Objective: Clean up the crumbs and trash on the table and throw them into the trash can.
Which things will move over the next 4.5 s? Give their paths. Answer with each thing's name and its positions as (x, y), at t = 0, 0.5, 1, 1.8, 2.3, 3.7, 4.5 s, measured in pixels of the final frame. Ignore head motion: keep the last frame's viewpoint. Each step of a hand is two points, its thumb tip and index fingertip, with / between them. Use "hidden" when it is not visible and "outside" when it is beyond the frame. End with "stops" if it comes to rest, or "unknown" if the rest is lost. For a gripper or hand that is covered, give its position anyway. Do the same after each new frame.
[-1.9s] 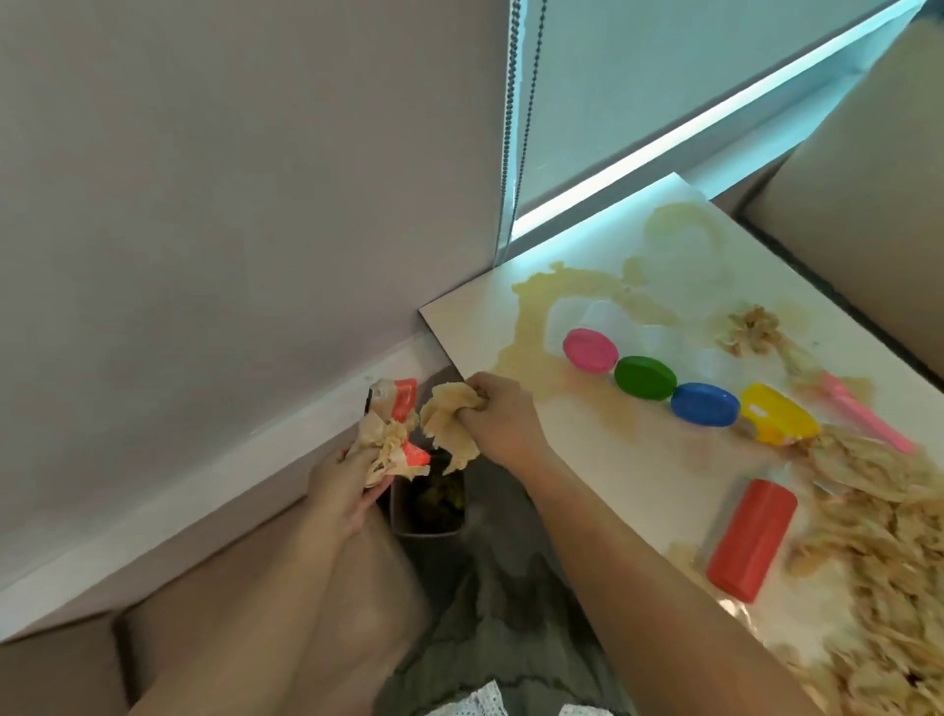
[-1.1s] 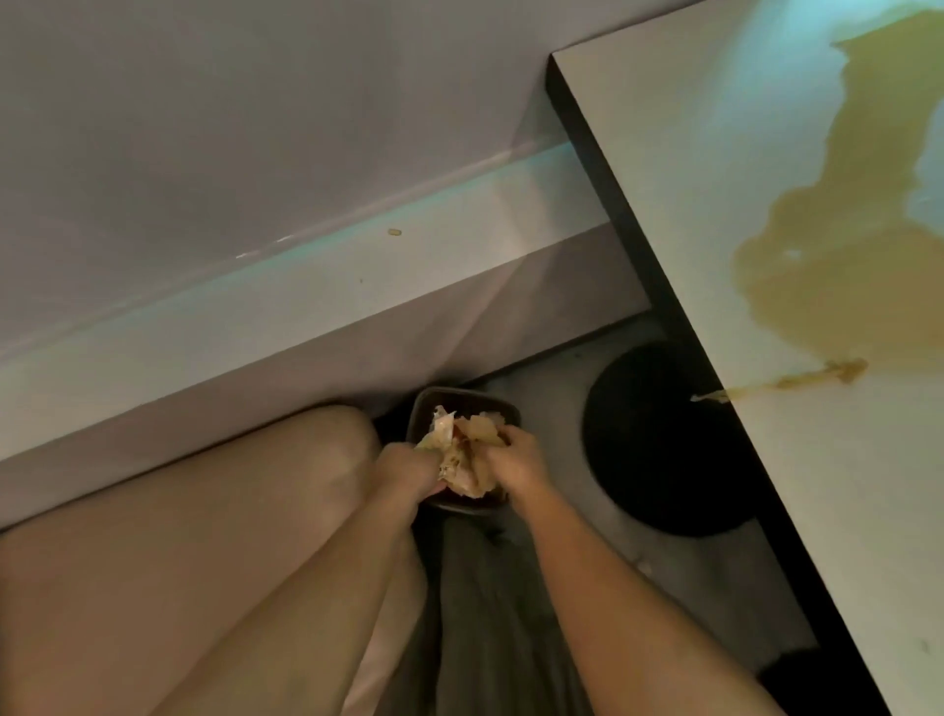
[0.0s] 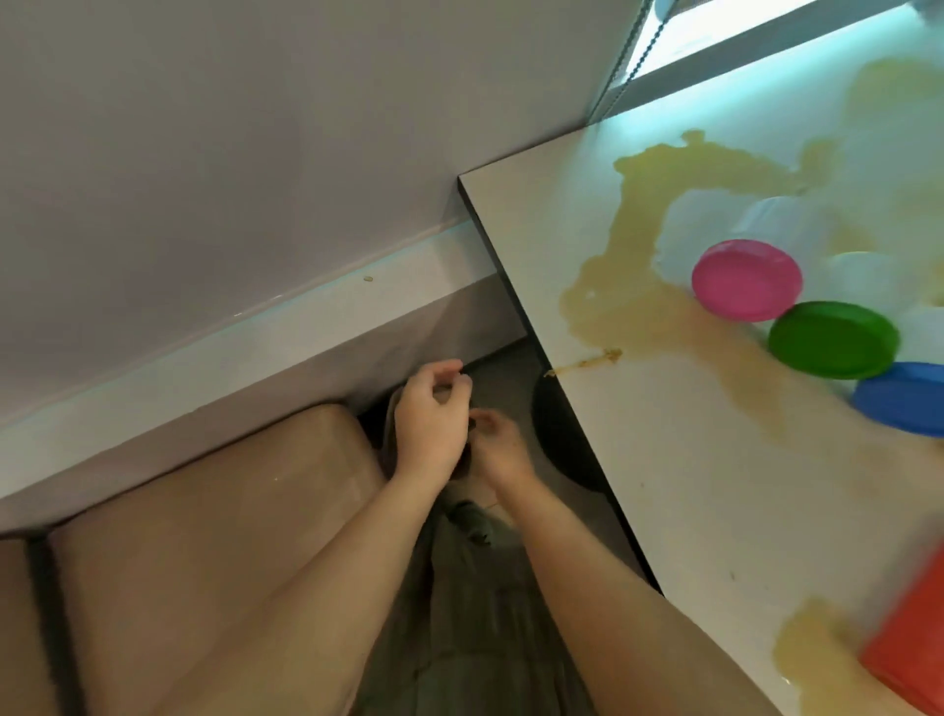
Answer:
thin wet tissue scrap: (590, 362) (607, 353) hidden hidden hidden hidden hidden
left hand: (464, 376)/(464, 364) (624, 357)/(616, 326) (642, 356)/(640, 367) outside outside outside outside
right hand: (467, 427)/(464, 414) (584, 484)/(556, 464) (853, 517)/(813, 483) outside outside outside outside

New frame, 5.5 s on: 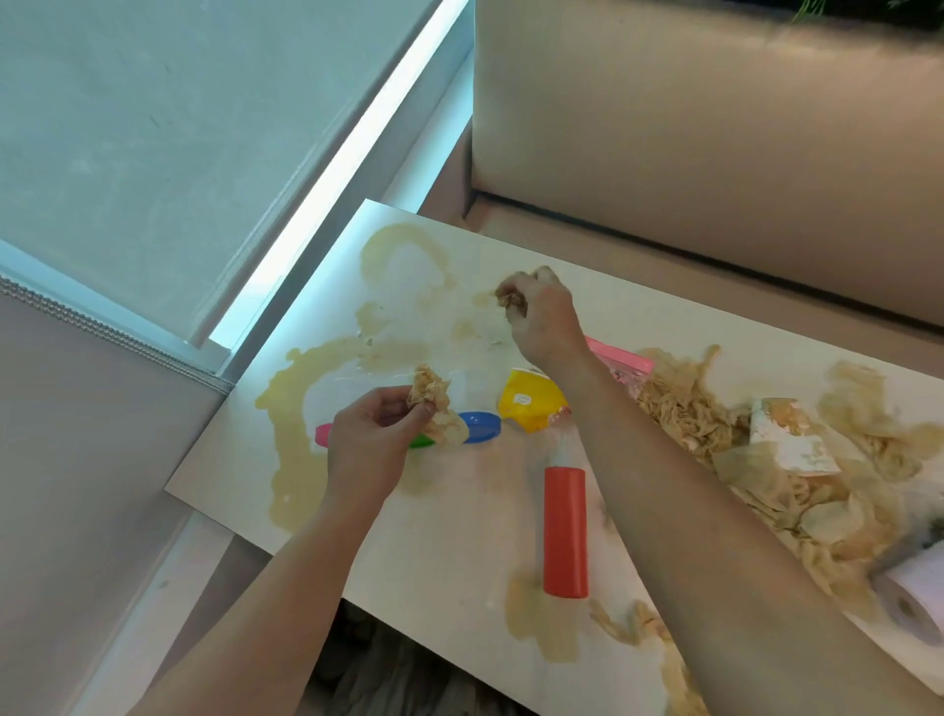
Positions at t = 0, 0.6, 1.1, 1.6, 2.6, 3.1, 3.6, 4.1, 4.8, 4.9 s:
small crumpled tissue: (435, 404) (412, 490) (258, 664) (233, 689) (312, 631) hidden hidden hidden hidden hidden
soggy brown tissue clump: (509, 298) (477, 410) (298, 595) (254, 657) hidden hidden hidden hidden hidden hidden
left hand: (429, 409)/(424, 394) (406, 496)/(393, 480) (244, 661)/(228, 655) (220, 694)/(211, 691) (305, 625)/(302, 633) (271, 650)/(271, 658) (302, 678)/(294, 663) (617, 634)/(591, 605) (774, 658)/(767, 640) (771, 650)/(764, 632)
right hand: (523, 306)/(502, 295) (475, 434)/(456, 411) (283, 627)/(266, 600) (235, 665)/(232, 640) (347, 606)/(345, 591) (302, 628)/(297, 614) (316, 658)/(298, 641) (685, 625)/(656, 596) (841, 571)/(799, 529) (852, 553)/(821, 530)

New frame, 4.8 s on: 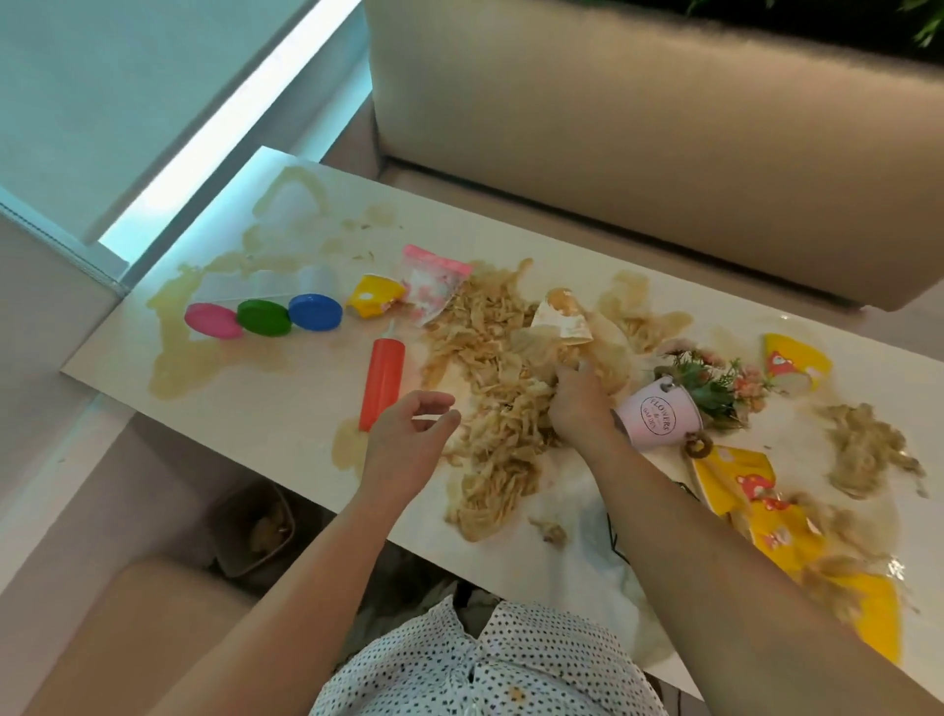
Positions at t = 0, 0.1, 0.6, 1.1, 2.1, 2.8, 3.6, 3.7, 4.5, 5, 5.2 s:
crumpled brown tissue wad: hidden (571, 357) (509, 347) (463, 358) (440, 359) (432, 375) (181, 392) (134, 393) (10, 544) (117, 549) (145, 546)
ragged brown tissue wad: hidden hidden hidden hidden (518, 351) (526, 343) (235, 327) (182, 337) (65, 489) (183, 521) (212, 522)
left hand: (455, 409)/(453, 399) (453, 403)/(451, 394) (496, 385)/(470, 335) (473, 361)/(473, 345) (445, 359)/(446, 341) (439, 371)/(439, 351) (178, 388)/(177, 372) (131, 389)/(130, 373) (11, 536)/(7, 529) (116, 548)/(113, 540) (143, 543)/(139, 537)
right hand: (566, 397)/(549, 375) (566, 378)/(551, 366) (544, 337)/(546, 320) (534, 364)/(520, 333) (545, 348)/(527, 332) (550, 324)/(536, 307) (255, 305)/(230, 292) (206, 318)/(180, 307) (74, 468)/(59, 464) (188, 503)/(181, 502) (213, 509)/(209, 506)

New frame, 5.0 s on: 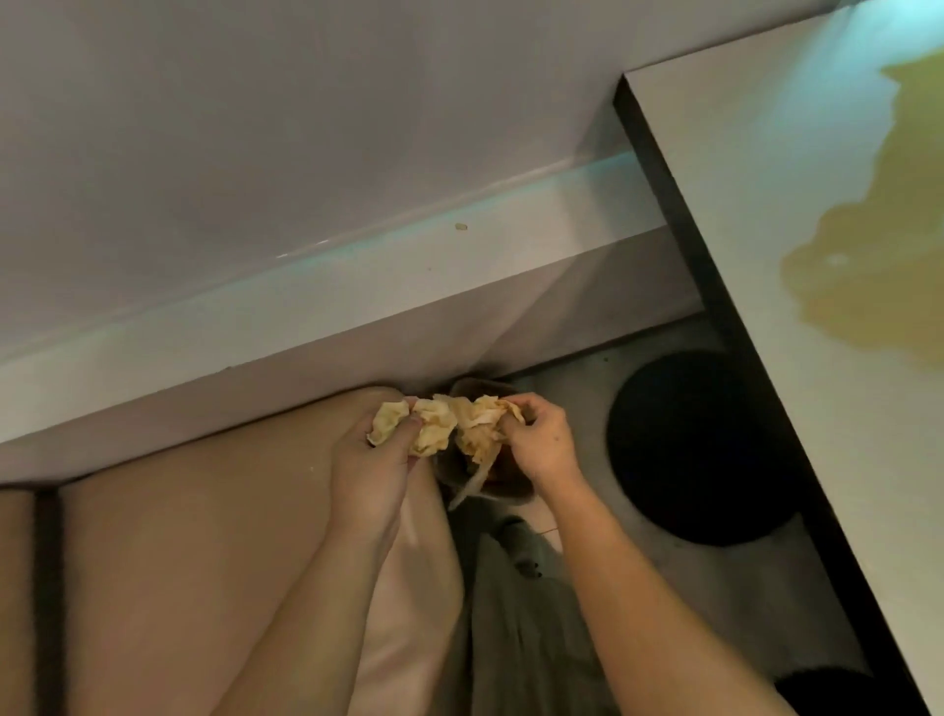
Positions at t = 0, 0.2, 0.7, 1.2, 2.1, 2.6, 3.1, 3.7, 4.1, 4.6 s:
crumpled brown tissue wad: (416, 422) (431, 429) (468, 436) hidden hidden hidden hidden hidden hidden hidden
ragged brown tissue wad: (481, 430) (488, 438) (508, 434) (511, 434) hidden hidden hidden hidden hidden hidden
left hand: (417, 421)/(418, 404) (432, 426)/(432, 409) (477, 425)/(468, 414) (473, 443)/(458, 430) outside unknown
right hand: (503, 413)/(496, 402) (502, 426)/(499, 416) (514, 435)/(517, 416) (530, 453)/(528, 433) outside unknown

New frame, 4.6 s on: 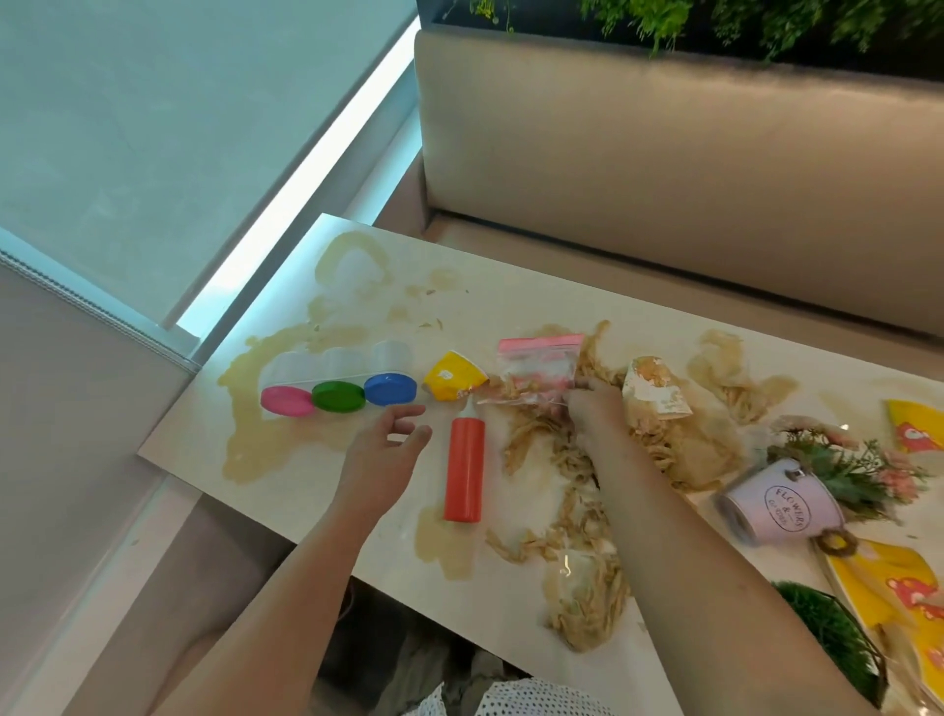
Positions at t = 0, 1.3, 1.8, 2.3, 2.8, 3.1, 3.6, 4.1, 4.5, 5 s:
pink zip bag: (537, 369) (515, 413) (541, 447) (497, 436) (426, 431) (378, 439) (381, 451) (372, 465) (287, 526) (180, 609)
crushed yellow paper cup: (453, 376) (453, 376) (453, 376) (453, 376) (453, 376) (455, 375) (466, 378) (466, 399) (371, 446) (253, 522)
left hand: (425, 424)/(425, 409) (513, 440)/(505, 436) (495, 453)/(510, 438) (492, 457)/(494, 451) (418, 448)/(422, 439) (364, 450)/(370, 438) (364, 455)/(338, 443) (348, 482)/(341, 473) (244, 554)/(241, 533) (109, 652)/(96, 655)
right hand: (570, 408)/(561, 390) (552, 419)/(559, 433) (568, 461)/(559, 454) (552, 419)/(519, 437) (462, 414)/(461, 416) (477, 376)/(486, 358) (481, 374)/(484, 371) (496, 399)/(488, 395) (385, 449)/(375, 446) (217, 528)/(210, 527)

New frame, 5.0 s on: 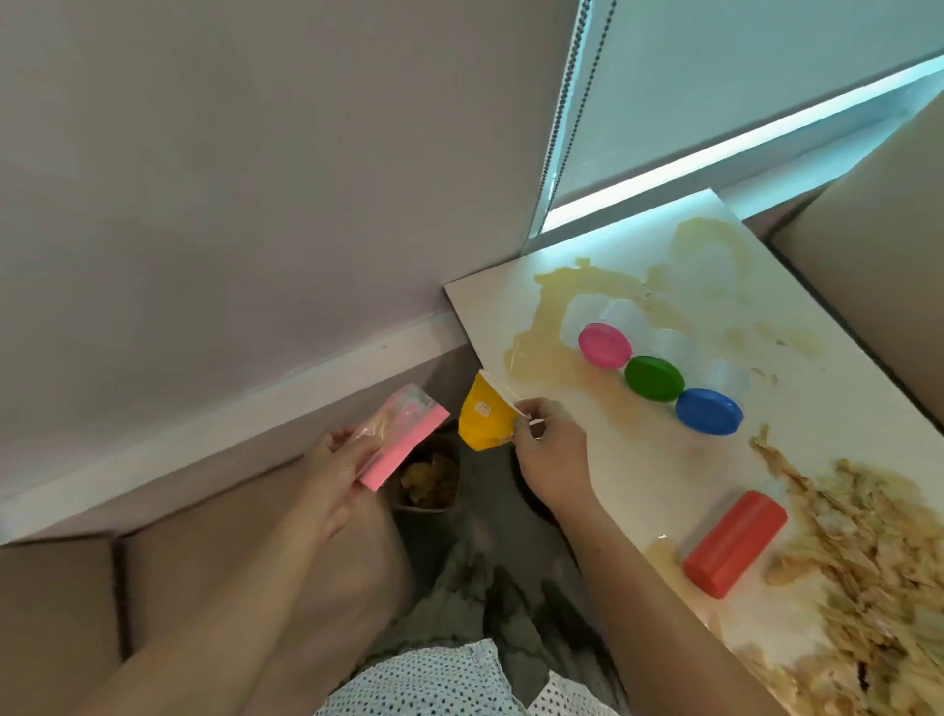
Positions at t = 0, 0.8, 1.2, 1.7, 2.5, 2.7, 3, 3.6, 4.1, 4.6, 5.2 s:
pink zip bag: (400, 434) (396, 479) (411, 475) (417, 480) (417, 480) (417, 480) hidden hidden hidden hidden hidden
crushed yellow paper cup: (487, 413) (435, 465) (435, 462) (436, 467) (436, 467) (436, 467) (436, 467) (436, 467) hidden hidden hidden
stained brown tissue piece: hidden hidden hidden hidden hidden hidden (851, 529) (864, 534) outside outside (847, 606)
left hand: (382, 441)/(364, 432) (385, 460)/(378, 461) (409, 458)/(382, 457) (395, 449)/(373, 438) (587, 445)/(585, 410) (667, 492)/(671, 454) (768, 574)/(774, 528) (811, 581)/(817, 545) (880, 562)/(883, 521) outside (846, 608)/(861, 582)
right hand: (521, 418)/(513, 412) (436, 466)/(435, 461) (430, 478)/(430, 464) (429, 460)/(432, 437) (666, 465)/(663, 438) (773, 526)/(774, 497) (828, 547)/(852, 515) (892, 566)/(863, 550) outside outside (899, 552)/(899, 501)

